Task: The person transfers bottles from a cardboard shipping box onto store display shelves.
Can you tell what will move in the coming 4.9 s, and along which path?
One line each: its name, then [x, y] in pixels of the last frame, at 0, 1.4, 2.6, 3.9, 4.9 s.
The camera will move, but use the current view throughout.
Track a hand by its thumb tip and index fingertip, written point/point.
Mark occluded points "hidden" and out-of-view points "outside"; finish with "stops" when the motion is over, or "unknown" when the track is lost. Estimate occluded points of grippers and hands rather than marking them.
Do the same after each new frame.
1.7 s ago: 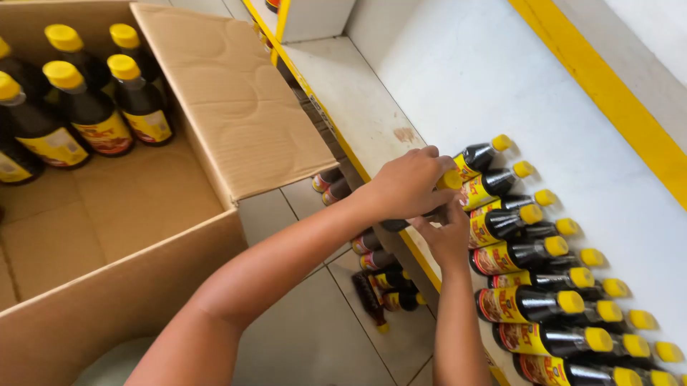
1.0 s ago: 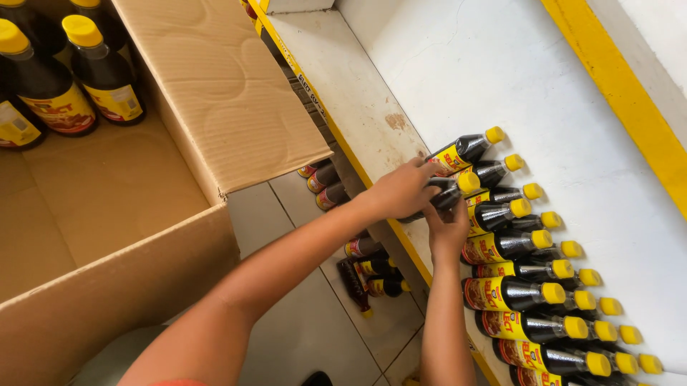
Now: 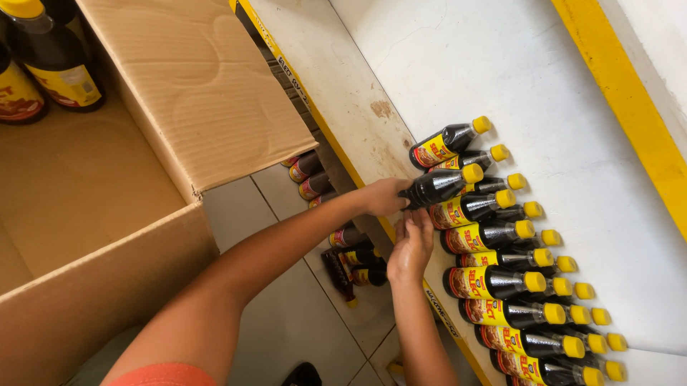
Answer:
yellow-labeled dark sauce bottle: hidden outside outside [169, 79] [397, 176]
left hand: [404, 205]/[415, 194] [440, 176]/[445, 127] outside [140, 165]/[130, 19] [385, 190]/[393, 155]
right hand: [411, 222]/[421, 208] [389, 188]/[391, 166] outside [207, 143]/[218, 99] [379, 196]/[386, 187]

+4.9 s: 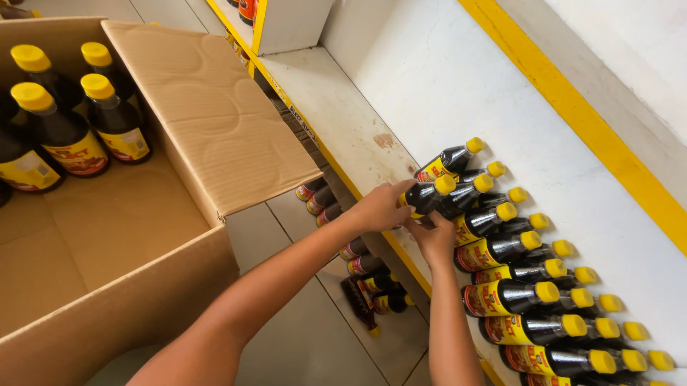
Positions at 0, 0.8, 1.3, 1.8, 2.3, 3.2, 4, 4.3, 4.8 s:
yellow-labeled dark sauce bottle: [421, 198] [426, 195] [437, 184] [442, 174] [447, 174] hidden hidden hidden [431, 172]
left hand: [410, 211]/[415, 181] [398, 204]/[403, 196] [409, 201]/[414, 185] [414, 202]/[419, 181] [426, 195]/[424, 177] outside outside outside outside
right hand: [405, 218]/[411, 210] [410, 224]/[418, 217] [416, 215]/[425, 206] [419, 210]/[426, 196] [419, 201]/[417, 189] outside outside outside [14, 222]/outside

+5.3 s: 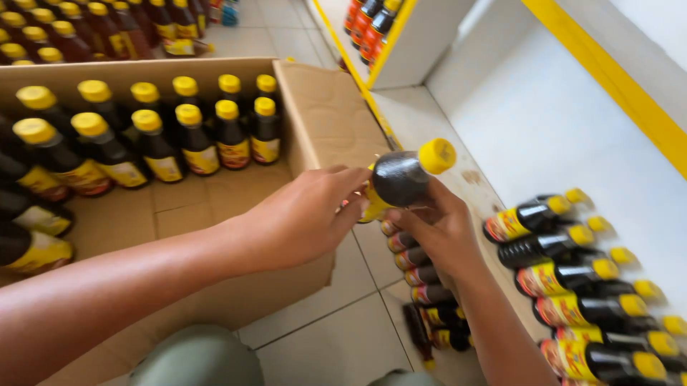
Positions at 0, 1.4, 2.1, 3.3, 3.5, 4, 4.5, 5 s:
yellow-labeled dark sauce bottle: [397, 180] [545, 313] [545, 318] [577, 330] [576, 329] [593, 331] hidden hidden
left hand: [364, 204]/[360, 195] [512, 305]/[525, 300] [507, 313]/[529, 304] [523, 340]/[545, 313] [526, 343]/[544, 313] [541, 323]/[553, 310] [408, 218]/[412, 196] outside
right hand: [391, 216]/[396, 183] [533, 339]/[549, 330] [513, 348]/[535, 339] [519, 353]/[548, 345] [519, 349]/[549, 341] [530, 352]/[548, 347] [396, 268]/[399, 233] [97, 268]/[79, 228]

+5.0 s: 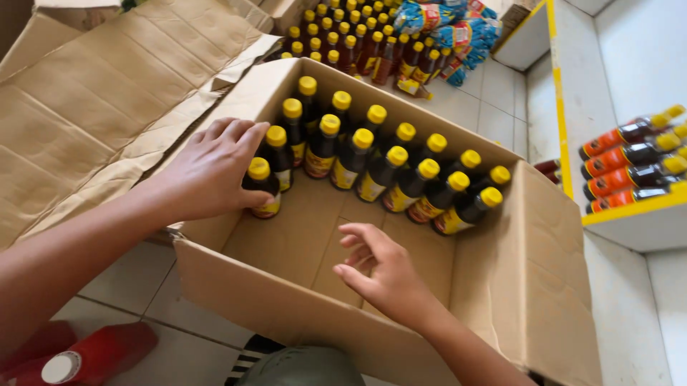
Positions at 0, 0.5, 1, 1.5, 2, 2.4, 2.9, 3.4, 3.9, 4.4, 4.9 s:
yellow-labeled dark sauce bottle: [262, 190] [267, 197] [282, 192] [410, 232] outside outside outside outside outside outside outside
left hand: [270, 201]/[263, 128] [257, 195]/[261, 167] [276, 195]/[284, 165] [423, 239]/[438, 192] outside outside outside outside outside outside outside
right hand: [339, 268]/[343, 229] [274, 224]/[287, 191] [271, 216]/[291, 189] [391, 262]/[416, 224] outside outside outside outside outside outside outside

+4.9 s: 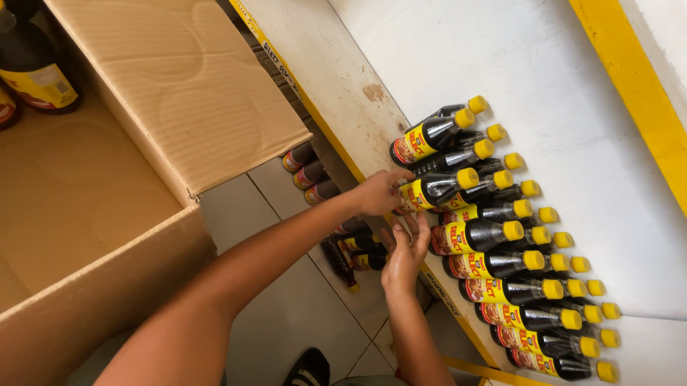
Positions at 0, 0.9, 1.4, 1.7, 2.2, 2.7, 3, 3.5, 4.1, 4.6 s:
yellow-labeled dark sauce bottle: [433, 190] [461, 207] hidden hidden hidden hidden hidden hidden hidden [452, 193]
yellow-labeled dark sauce bottle: outside outside outside outside outside outside outside outside outside [51, 120]
left hand: [398, 200]/[412, 178] [432, 223]/[444, 193] unknown
right hand: [399, 227]/[418, 212] [420, 239]/[442, 224] unknown

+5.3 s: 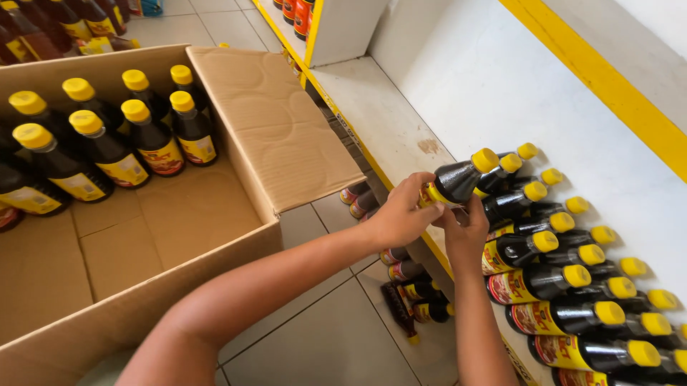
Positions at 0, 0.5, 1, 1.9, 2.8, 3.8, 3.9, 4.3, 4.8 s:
yellow-labeled dark sauce bottle: [453, 183] [461, 197] [464, 204] [492, 210] [486, 213] [449, 202] [445, 201] [428, 196] [428, 196]
yellow-labeled dark sauce bottle: [193, 132] [193, 132] [193, 132] [193, 132] [193, 132] [190, 121] [195, 118] [205, 113] [209, 115]
left hand: [438, 208]/[430, 177] [448, 215]/[446, 195] [445, 205]/[452, 190] [464, 226]/[475, 208] [474, 216]/[476, 194] [187, 127]/[182, 125] [196, 134]/[191, 129] [192, 126]/[173, 99] [193, 117]/[190, 109]
right hand: [440, 204]/[449, 190] [449, 216]/[464, 200] [460, 225]/[481, 216] [453, 237]/[473, 227] [443, 231]/[449, 220] [186, 130]/[197, 98] [187, 129]/[198, 104] [205, 115]/[215, 109] [207, 131]/[219, 113]

